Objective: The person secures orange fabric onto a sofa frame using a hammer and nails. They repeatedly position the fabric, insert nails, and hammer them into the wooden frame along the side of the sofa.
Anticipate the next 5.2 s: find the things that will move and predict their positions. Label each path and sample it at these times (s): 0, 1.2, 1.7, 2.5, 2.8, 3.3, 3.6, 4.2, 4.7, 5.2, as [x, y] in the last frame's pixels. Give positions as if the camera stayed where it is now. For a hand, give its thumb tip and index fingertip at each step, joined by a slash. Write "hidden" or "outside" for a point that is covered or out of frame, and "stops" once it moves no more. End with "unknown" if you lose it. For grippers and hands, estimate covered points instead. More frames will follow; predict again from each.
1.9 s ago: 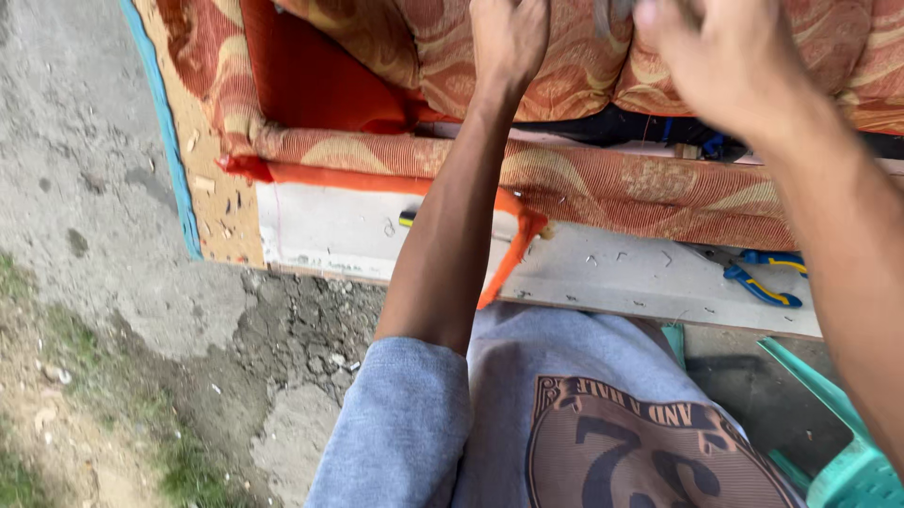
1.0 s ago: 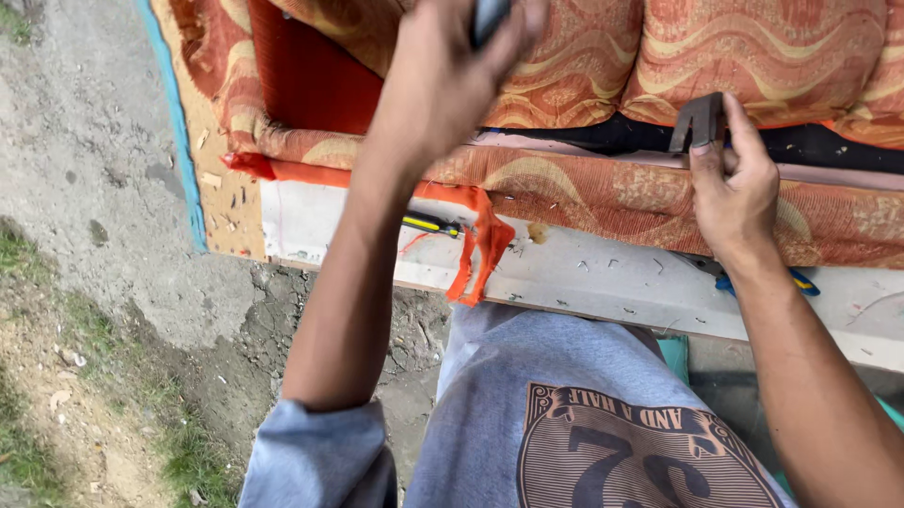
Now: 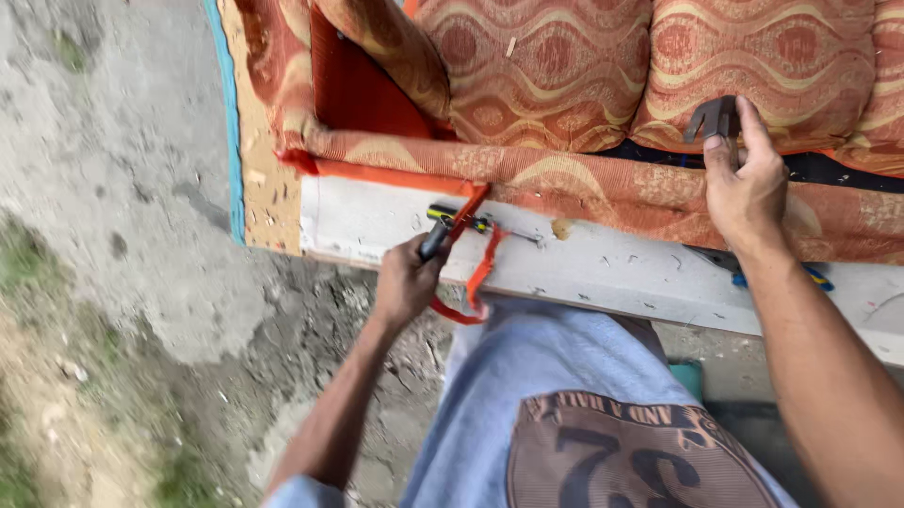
claw hammer: [718, 120] [709, 123] [720, 125] [693, 137] [491, 209] [433, 200] [448, 172] [689, 154] [639, 178] [618, 176]
long gray-handled screwdriver: [434, 241] [467, 184] [456, 203] [435, 245] [447, 239] [466, 231] [481, 164] [509, 42] [499, 68] [530, 118]
orange fabric strip: [449, 289] [532, 261] stops
left hand: [454, 241]/[452, 256] [508, 161]/[501, 175] [492, 170]/[485, 192] [475, 212]/[475, 215] [506, 207]/[500, 209] [518, 186]/[516, 176] [517, 189]/[513, 173] [527, 31]/[519, 58] [534, 48]/[526, 57] [565, 95]/[542, 109]
right hand: [712, 137]/[748, 101] [706, 147]/[734, 101] [713, 148]/[748, 110] [692, 168]/[724, 114] [555, 259]/[514, 214] [485, 216]/[372, 174] [516, 220]/[447, 159] [684, 179]/[711, 131] [638, 211]/[663, 156] [617, 212]/[652, 145]

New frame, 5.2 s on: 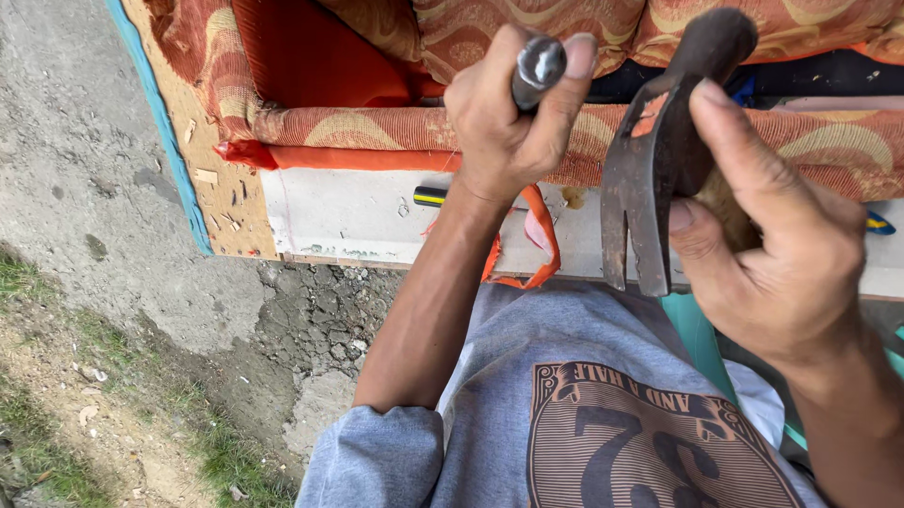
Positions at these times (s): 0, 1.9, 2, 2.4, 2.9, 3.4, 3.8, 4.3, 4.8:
claw hammer: [667, 148] [700, 71] [699, 71] [703, 62] stops
long gray-handled screwdriver: [535, 73] hidden [486, 104] [449, 13] [530, 159] [515, 212] [415, 199] [373, 211] [383, 134]
orange fabric strip: [545, 237] [545, 237] [545, 237] [545, 237] [545, 237] [496, 186] [451, 254] [541, 233] [541, 233]
right hand: [666, 197]/[719, 102] [697, 103]/[729, 44] [694, 102]/[730, 43] [694, 92]/[737, 32] [695, 95]/[745, 34] [695, 97]/[743, 33] [693, 98]/[739, 33] [693, 101]/[737, 33] [693, 103]/[740, 42]

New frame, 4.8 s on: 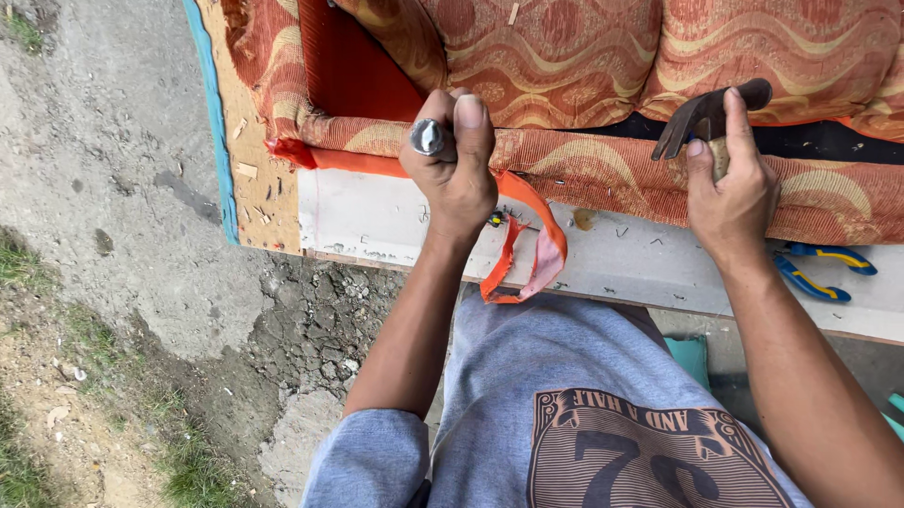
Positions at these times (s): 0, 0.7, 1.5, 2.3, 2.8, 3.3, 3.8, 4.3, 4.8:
claw hammer: [706, 116] [708, 118] [706, 120] [474, 134] [519, 52] [733, 100] [743, 105] stops
long gray-handled screwdriver: [429, 138] [431, 128] [457, 158] hidden hidden hidden outside [486, 1] [485, 14]
left hand: [468, 100]/[458, 142] [475, 88]/[472, 136] [499, 109]/[482, 150] [550, 147]/[538, 134] [556, 67]/[553, 50] unknown
right hand: [696, 147]/[738, 98] [698, 149]/[739, 99] [697, 150]/[736, 100] [486, 163]/[414, 9] [591, 111]/[574, 20] [730, 126]/[761, 75] [737, 129]/[776, 82] stops

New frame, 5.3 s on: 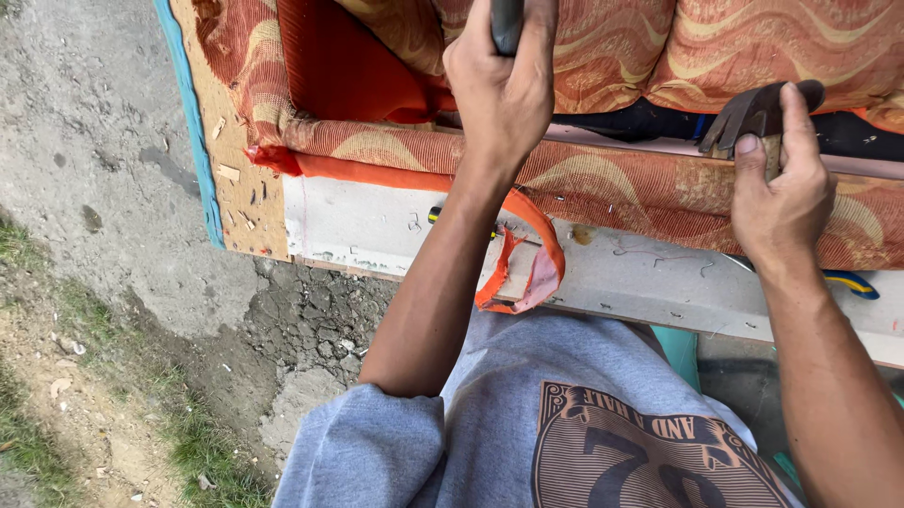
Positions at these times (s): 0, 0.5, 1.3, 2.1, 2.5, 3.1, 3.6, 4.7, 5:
claw hammer: [757, 117] [721, 14] hidden hidden [724, 131] [737, 132] [734, 131] [729, 133] [728, 136]
long gray-handled screwdriver: [506, 25] [530, 1] [537, 37] outside [504, 157] [513, 4] [514, 151] [454, 209] [436, 213]
orange fabric strip: [549, 261] [549, 261] [549, 261] [549, 261] [549, 261] [549, 261] [549, 261] [467, 313] [456, 324]
left hand: outside/[525, 31] outside/[537, 8] [569, 17]/[552, 21] outside outside [524, 13]/[525, 31] [545, 164]/[496, 192] [476, 207]/[473, 235] [460, 221]/[453, 243]
right hand: [746, 144]/[793, 95] [745, 47]/[764, 30] unknown

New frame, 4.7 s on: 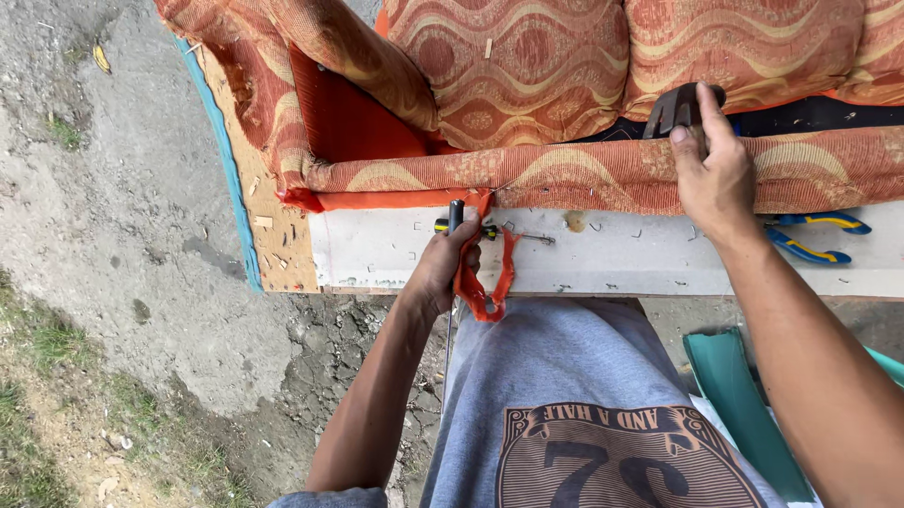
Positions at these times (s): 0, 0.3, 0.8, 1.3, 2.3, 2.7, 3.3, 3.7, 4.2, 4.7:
claw hammer: [681, 110] [680, 112] [683, 110] [683, 112] [633, 113] [441, 203] [452, 75] [511, 41] [596, 26] [686, 117]
long gray-handled screwdriver: [456, 219] [441, 225] [408, 233] [396, 151] [449, 185] [459, 158] [472, 125] [488, 57] hidden hidden
orange fabric strip: [470, 275] [458, 274] [479, 232] stops
left hand: [475, 214]/[477, 240] [463, 229]/[460, 249] [428, 228]/[418, 250] [434, 118]/[435, 156] [484, 141]/[482, 171] [492, 170]/[485, 188] [497, 118]/[496, 97] [513, 41]/[508, 50] outside/[522, 9] unknown
right hand: [674, 132]/[707, 85] [673, 131]/[706, 85] [674, 129]/[708, 85] [673, 133]/[710, 88] [640, 150]/[662, 86] [515, 231]/[416, 205] [504, 130]/[460, 43] [548, 52]/[580, 37] [618, 46]/[631, 19] [686, 141]/[706, 93]

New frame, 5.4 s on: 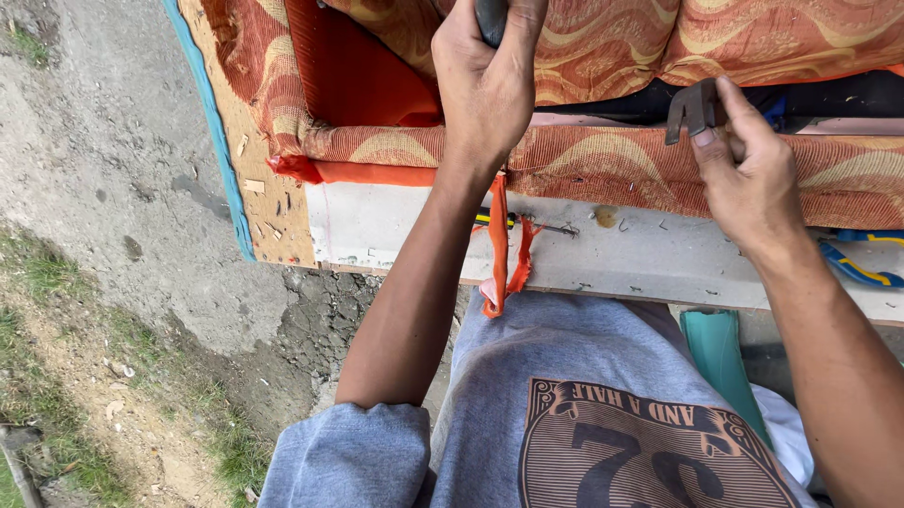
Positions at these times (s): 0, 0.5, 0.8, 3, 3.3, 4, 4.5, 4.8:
claw hammer: [698, 109] [693, 109] [780, 25] [703, 108] [697, 111] [644, 246] [624, 249] [623, 251]
long gray-handled screwdriver: [492, 20] [501, 29] [571, 25] hidden hidden [498, 218] [460, 209] [430, 199]
orange fabric strip: [499, 254] [499, 254] [499, 254] [499, 254] [499, 254] [512, 281] [478, 297] [448, 284]
left hand: outside/[528, 27] [547, 6]/[541, 43] [612, 3]/[597, 10] unknown
right hand: [696, 134]/[727, 77] [692, 133]/[722, 76] [781, 58]/[773, 61] [689, 134]/[732, 78] [691, 139]/[732, 81] [657, 277]/[661, 219] [642, 279]/[637, 228] [643, 283]/[646, 232]

